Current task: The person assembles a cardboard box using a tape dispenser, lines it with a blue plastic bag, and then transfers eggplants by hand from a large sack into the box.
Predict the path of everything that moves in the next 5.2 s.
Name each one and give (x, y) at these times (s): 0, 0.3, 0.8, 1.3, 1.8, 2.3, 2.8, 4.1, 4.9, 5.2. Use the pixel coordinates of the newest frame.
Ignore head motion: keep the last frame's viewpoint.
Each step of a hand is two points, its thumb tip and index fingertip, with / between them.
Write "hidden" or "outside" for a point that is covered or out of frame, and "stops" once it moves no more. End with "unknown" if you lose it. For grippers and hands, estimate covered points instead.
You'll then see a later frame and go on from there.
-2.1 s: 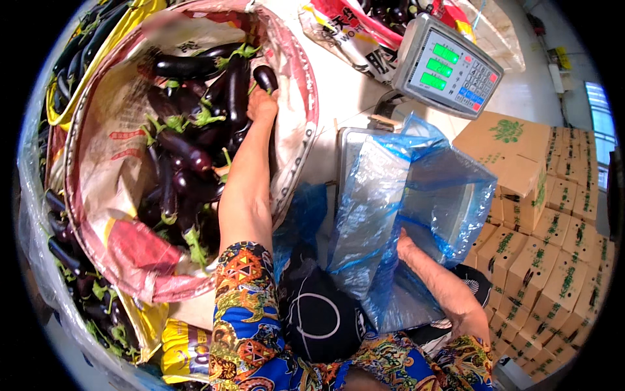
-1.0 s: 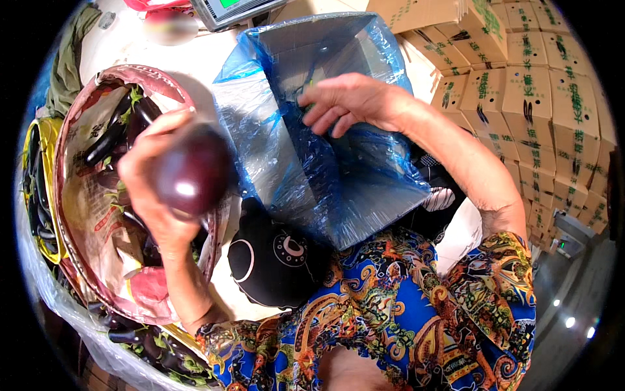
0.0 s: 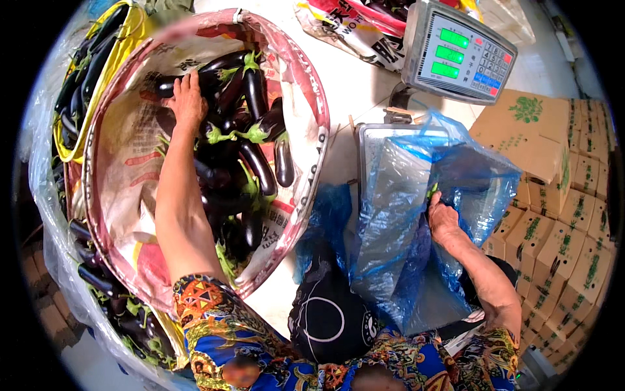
cardboard box with grey interior: (430, 225) (430, 225) (430, 225) (430, 225) (430, 225) (430, 225) (430, 225) (430, 225) (425, 229) (414, 224)
blue plastic liner bag: (430, 223) (430, 223) (430, 223) (430, 223) (430, 223) (430, 223) (430, 223) (430, 223) (422, 227) (412, 223)
plump purple eggplant: (426, 223) (428, 232) (421, 223) (435, 221) (461, 218) (461, 218) hidden hidden hidden hidden
long dark eggplant: (184, 86) (207, 94) (295, 132) (467, 234) (428, 201) (413, 196) hidden hidden (478, 244) (478, 244)
long purple eggplant: hidden hidden hidden hidden (258, 97) (234, 93) (449, 247) (415, 201) (424, 208) (428, 211)
curved purple eggplant: hidden hidden hidden hidden hidden hidden hidden (232, 78) (441, 190) (429, 188)
left hand: (197, 99)/(195, 72) (195, 85)/(198, 76) (171, 122)/(153, 104) (455, 262)/(489, 253) (267, 89)/(254, 94) (247, 100)/(217, 99) (439, 230)/(461, 216) (226, 113)/(223, 85) (446, 209)/(424, 182) (415, 219)/(423, 179)
right hand: (432, 223)/(439, 193) (429, 221)/(440, 199) (429, 205)/(432, 191) (487, 206)/(444, 206) (414, 207)/(431, 178) (389, 214)/(408, 180) (473, 191)/(432, 190) (413, 197)/(421, 181) (463, 181)/(478, 155) (452, 178)/(470, 147)

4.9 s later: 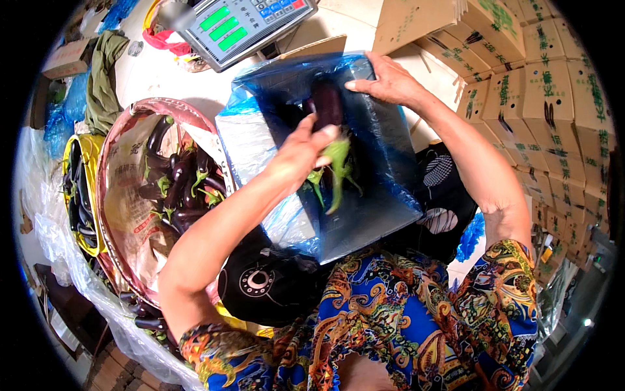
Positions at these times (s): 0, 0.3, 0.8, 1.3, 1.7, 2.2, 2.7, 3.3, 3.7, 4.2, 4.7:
blue plastic liner bag: (322, 156) (319, 158) (324, 157) (327, 142) (328, 147) (314, 157) stops
curved purple eggplant: (327, 112) (340, 116) (343, 124) stops
reddish-purple scarred eggplant: hidden hidden hidden hidden hidden (189, 251) (146, 230) (386, 174) (423, 159) (356, 157) (355, 162)
left hand: (334, 126)/(319, 116) (350, 152)/(331, 113) (253, 89)/(233, 61) (235, 89)/(245, 89) (243, 95)/(256, 98) (204, 243)/(192, 246) (152, 260)/(154, 243) (202, 232)/(200, 224) (212, 219)/(203, 216) (227, 263)/(224, 252) (223, 268)/(218, 252)
right hand: (352, 88)/(365, 55) (349, 93)/(354, 54) (352, 73)/(356, 55) (366, 11)/(368, 23) (367, 41)/(369, 49) (406, 39)/(401, 38) (305, 138)/(297, 128) (373, 181)/(370, 136) (400, 141)/(408, 117) (347, 170)/(342, 136) (344, 180)/(355, 150)

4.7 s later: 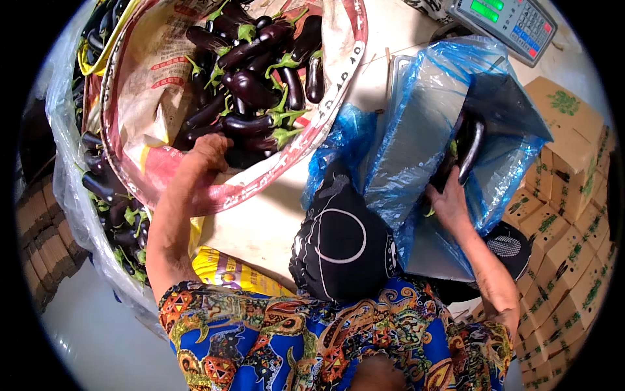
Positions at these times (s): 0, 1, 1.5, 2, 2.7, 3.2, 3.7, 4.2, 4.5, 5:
reddish-purple scarred eggplant: (442, 176) (442, 167) (440, 171) (435, 158) (455, 174) (457, 170) (455, 170) (456, 176) (448, 199) (423, 163)
dark long-stemmed eggplant: (237, 156) (458, 116) (442, 182) (434, 187) (435, 190) (436, 191) (443, 191) stops
glossy dark eggplant: hidden hidden hidden hidden hidden (229, 129) (216, 120) (452, 196) (459, 198) (447, 182)
left hand: (221, 168)/(226, 147) (399, 123)/(426, 69) (409, 156)/(433, 174) (415, 134)/(437, 128) (252, 141)/(257, 121) (249, 114)/(233, 108) (206, 126)/(219, 132) (415, 188)/(470, 171) (455, 197)/(476, 206) (442, 133)/(449, 100)
right hand: (425, 183)/(446, 166) (430, 138)/(446, 130) (423, 143)/(442, 133) (424, 142)/(443, 118) (444, 164)/(468, 135) (444, 166)/(468, 137) (438, 167)/(463, 137) (449, 133)/(450, 128) (457, 104)/(443, 120) (443, 131)/(438, 119)

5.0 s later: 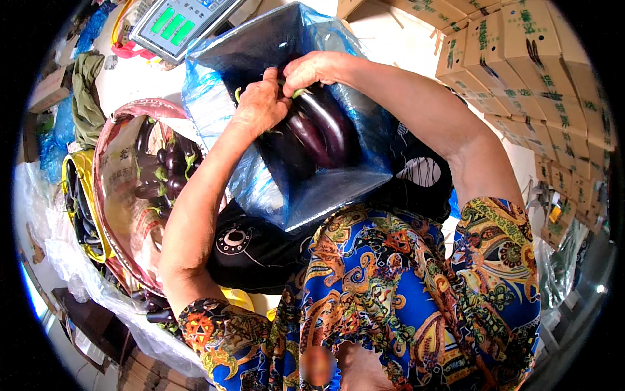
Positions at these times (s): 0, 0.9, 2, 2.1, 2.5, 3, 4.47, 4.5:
reddish-purple scarred eggplant: (307, 132) (248, 121) (206, 145) (163, 122) hidden hidden hidden hidden
dark long-stemmed eggplant: (286, 152) (286, 152) (291, 147) (299, 143) (321, 141) (336, 125) (321, 140) (321, 139)
large dark purple eggplant: hidden hidden hidden hidden hidden (182, 182) (127, 190) (129, 182)
left hand: (288, 101)/(271, 74) (184, 79)/(201, 93) (157, 180)/(162, 153) (120, 178)/(133, 152) (115, 150)/(119, 140) (192, 173)/(182, 184) (128, 225)/(136, 198) (128, 220)/(137, 191)
right hand: (285, 99)/(287, 91) (299, 76)/(305, 73) (259, 80)/(256, 88) (287, 78)/(287, 60) (308, 92)/(311, 73) (333, 79)/(327, 66) (322, 84)/(320, 73) (319, 84)/(315, 71)

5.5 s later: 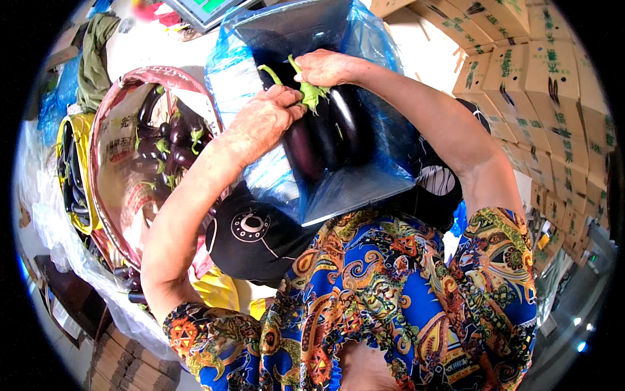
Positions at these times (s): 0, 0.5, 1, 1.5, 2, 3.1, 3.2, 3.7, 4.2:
thick purple eggplant: hidden hidden hidden (180, 121) (180, 121) (309, 66) (334, 70) (335, 77) (354, 69)
left hand: (288, 119)/(302, 107) (293, 112)/(303, 90) (307, 78)/(302, 72) (315, 78)/(314, 61) (212, 132)/(197, 127) (294, 112)/(291, 101) (336, 93)/(322, 92) (338, 132)/(327, 120) (163, 169)/(163, 184)
right hand: (295, 79)/(304, 73) (296, 76)/(303, 73) (297, 74)/(291, 71) (320, 81)/(318, 71) (315, 77)/(322, 68) (339, 24)/(341, 23) (334, 30)/(335, 27) (344, 70)/(340, 51) (360, 59)/(356, 44)

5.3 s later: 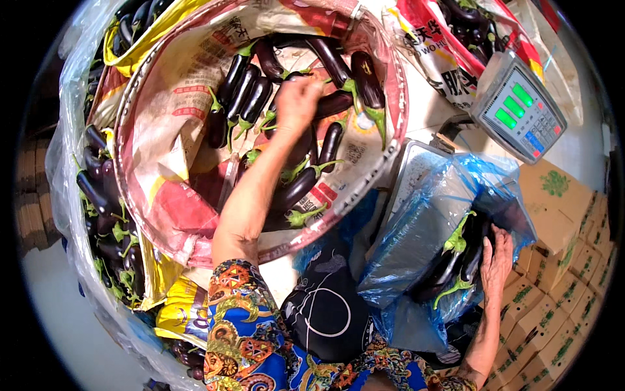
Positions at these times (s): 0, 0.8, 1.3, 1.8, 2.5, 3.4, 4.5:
large dark purple eggplant: (428, 274) (421, 258) (495, 316) (496, 321) (491, 312) (467, 280) (467, 321)
slender purple eggplant: hidden (278, 125) (438, 292) (432, 269) (407, 259) (484, 211) (453, 199)
left hand: (320, 86)/(313, 84) (247, 175)/(254, 160) (439, 294)/(431, 272) (458, 248)/(447, 250) (407, 255)/(432, 246) (487, 215)/(455, 181) (462, 206)/(431, 171)
right hand: (489, 240)/(495, 227) (447, 216)/(444, 215) (540, 266)/(526, 262) (541, 274)/(530, 269) (531, 267)/(510, 273) (469, 268)/(468, 264) (499, 281)/(487, 278)

